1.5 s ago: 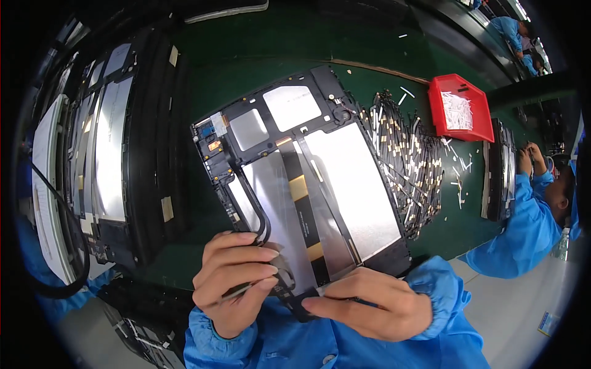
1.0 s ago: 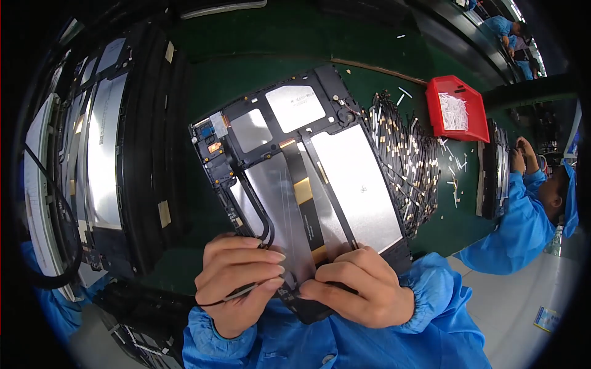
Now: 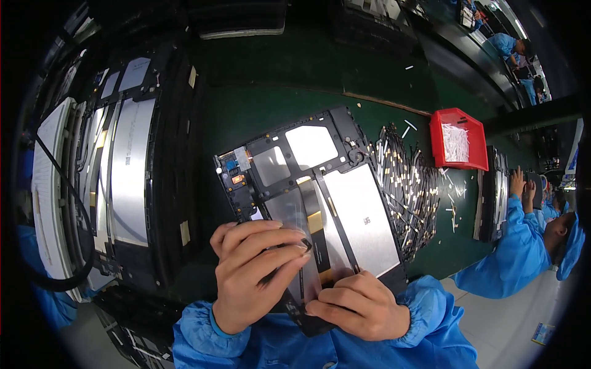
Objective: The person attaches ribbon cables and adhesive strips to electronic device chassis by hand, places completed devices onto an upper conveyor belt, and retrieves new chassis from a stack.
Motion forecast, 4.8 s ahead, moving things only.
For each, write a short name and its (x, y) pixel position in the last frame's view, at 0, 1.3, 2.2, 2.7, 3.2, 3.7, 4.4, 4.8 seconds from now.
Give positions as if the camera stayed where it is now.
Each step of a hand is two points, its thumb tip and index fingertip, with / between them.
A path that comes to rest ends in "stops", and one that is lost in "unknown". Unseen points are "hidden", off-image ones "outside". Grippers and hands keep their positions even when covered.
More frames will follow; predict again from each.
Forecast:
black tablet chassis with silver panels: (312, 217) (312, 217) (354, 202) outside outside outside stops
thin black ribbon cable: (306, 251) hidden (339, 223) hidden hidden hidden hidden hidden
left hand: (300, 260)/(299, 252) (289, 263)/(304, 225) (240, 293)/(204, 209) (235, 273)/(212, 209) (233, 257)/(221, 201) (241, 252)/(229, 197) (249, 240)/(236, 209) (378, 318)/(384, 294)
right hand: (329, 317)/(314, 304) (307, 335)/(315, 282) (446, 239)/(449, 181) (429, 9)/(426, 8) (414, 12)/(411, 11) (432, 59)/(430, 48) (414, 195)/(417, 188) (410, 347)/(412, 318)

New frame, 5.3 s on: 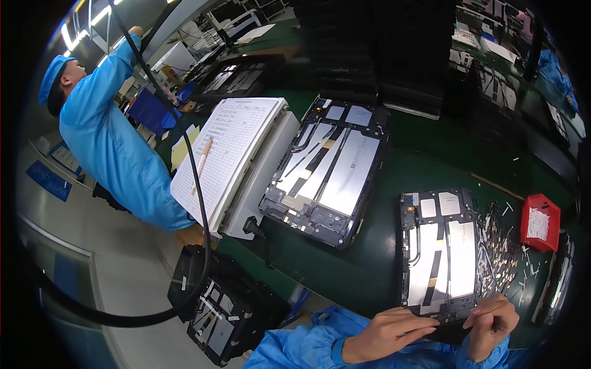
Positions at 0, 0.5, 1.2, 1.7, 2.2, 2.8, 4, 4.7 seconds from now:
thin black ribbon cable: (452, 322) (453, 314) (452, 292) (435, 267) (429, 264) (414, 257) (390, 317) (408, 314)
small black pry stick: hidden hidden (431, 311) (415, 300) (414, 301) (405, 303) (409, 312) hidden
white adhesive backing strip: hidden hidden hidden hidden hidden hidden (387, 320) (401, 333)
left hand: (429, 332)/(437, 319) (415, 337)/(417, 329) (391, 331)/(394, 305) (380, 306)/(384, 302) (389, 300)/(381, 283) (387, 302)/(380, 289) (377, 327)/(378, 320) (393, 325)/(393, 289)
right hand: (486, 314)/(480, 311) (421, 335)/(425, 331) (423, 310)/(426, 306) (414, 308)/(419, 295) (414, 306)/(420, 297) (410, 309)/(414, 298) (402, 314)/(411, 297) (414, 332)/(412, 319)

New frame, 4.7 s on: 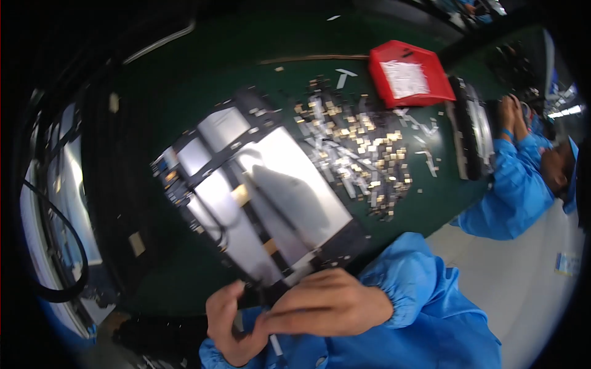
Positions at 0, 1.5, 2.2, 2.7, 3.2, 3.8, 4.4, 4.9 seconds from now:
black tablet chassis with silver panels: (251, 192) (251, 192) (251, 192) (251, 192) (251, 192) (251, 192) (269, 202) outside
thin black ribbon cable: (266, 314) (217, 281) (254, 229) (254, 229) (243, 212) (245, 228) (265, 224) outside
left hand: (271, 316)/(225, 294) (247, 263)/(235, 261) (253, 238)/(248, 234) (253, 240)/(246, 229) (262, 292)/(249, 243) (236, 237)/(220, 197) (264, 289)/(216, 245) unknown
right hand: (295, 326)/(274, 322) (294, 287)/(275, 276) (291, 289)/(276, 278) (293, 289)/(275, 281) (289, 294)/(278, 283) (284, 305)/(266, 259) (351, 203)/(351, 165) outside

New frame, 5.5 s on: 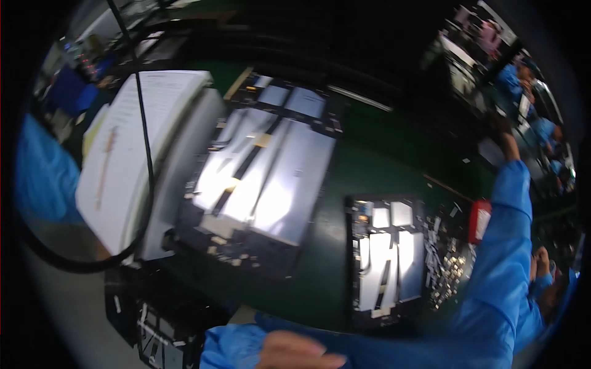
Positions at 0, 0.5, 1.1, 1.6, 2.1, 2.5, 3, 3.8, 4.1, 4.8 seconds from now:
thin black ribbon cable: hidden hidden hidden (475, 274) (419, 309) (408, 317) (407, 286) (388, 274) (380, 272) (367, 265)
small black pry stick: hidden hidden hidden hidden hidden hidden (386, 305) (369, 304) (368, 306) (363, 307)
left hand: outside (365, 285)/(366, 268) (368, 280)/(370, 267) (383, 303)/(389, 291) (396, 334)/(396, 326) (377, 329)/(377, 325) (347, 333)/(351, 309) (339, 309)/(340, 300) (345, 302)/(349, 285) (347, 305)/(350, 287)
right hand: (490, 117)/(490, 116) (483, 240)/(485, 236) (453, 267)/(457, 267) (479, 277)/(475, 285) (404, 319)/(402, 318) (390, 325)/(393, 320) (376, 304)/(381, 296) (368, 308)/(373, 301) (367, 309)/(371, 303) (364, 312)/(366, 301)

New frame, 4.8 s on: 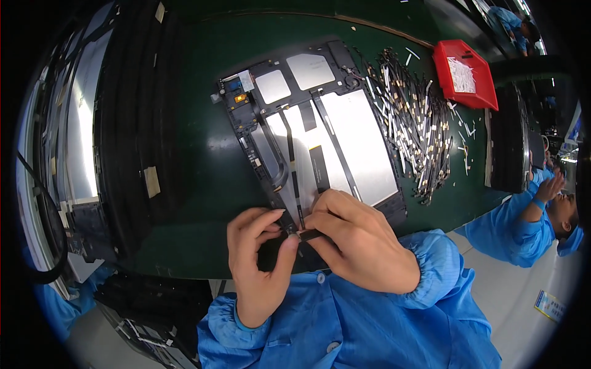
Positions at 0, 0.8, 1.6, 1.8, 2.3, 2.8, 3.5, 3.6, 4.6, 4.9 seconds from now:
thin black ribbon cable: (293, 168) (294, 264) (262, 264) (248, 255) (282, 200) (296, 193) (302, 166) (296, 158) (299, 167) (299, 167)
white adhesive backing strip: hidden (293, 272) (492, 91) hidden hidden hidden hidden hidden hidden hidden
left hand: (290, 237)/(278, 211) (287, 270)/(279, 258) (291, 240)/(287, 230) (281, 217)/(278, 215) (293, 202)/(287, 193) (299, 192)/(297, 184) (300, 180)/(299, 163) (300, 179)/(295, 151) (286, 181)/(297, 148) (247, 189)/(216, 136)
right hand: (318, 241)/(312, 225) (305, 258)/(304, 244) (499, 95)/(497, 89) (482, 103)/(482, 87) (329, 243)/(321, 229) (330, 246)/(316, 231) (328, 249)/(314, 233) (326, 246)/(315, 231) (307, 273)/(306, 223) (318, 258)/(334, 193)

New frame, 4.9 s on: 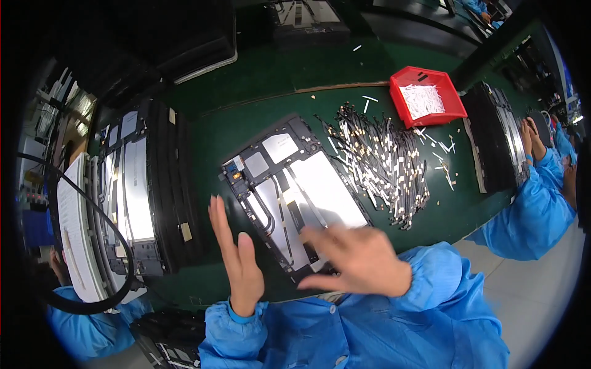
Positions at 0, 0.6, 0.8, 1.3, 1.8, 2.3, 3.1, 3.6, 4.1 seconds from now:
black tablet chassis with silver panels: (295, 196) (295, 201) (304, 145) outside (312, 5) stops
stack of black tablet chassis: (494, 138) (494, 138) (494, 138) (494, 138) (494, 138) (494, 138) (489, 138) (495, 166) (464, 197)
thin black ribbon cable: (282, 217) (276, 221) (285, 194) hidden hidden hidden hidden hidden hidden
left hand: (249, 234)/(227, 201) (280, 262)/(255, 241) (250, 236)/(231, 186) (266, 169)/(249, 143) (270, 169)/(262, 148) (253, 165)/(250, 148) (486, 159)/(468, 143) (499, 185)/(473, 164) (428, 300)/(395, 243)
right hand: (308, 282)/(312, 232) (352, 228)/(353, 181) (387, 159)/(384, 114) outside (341, 11)/(352, 6) unknown

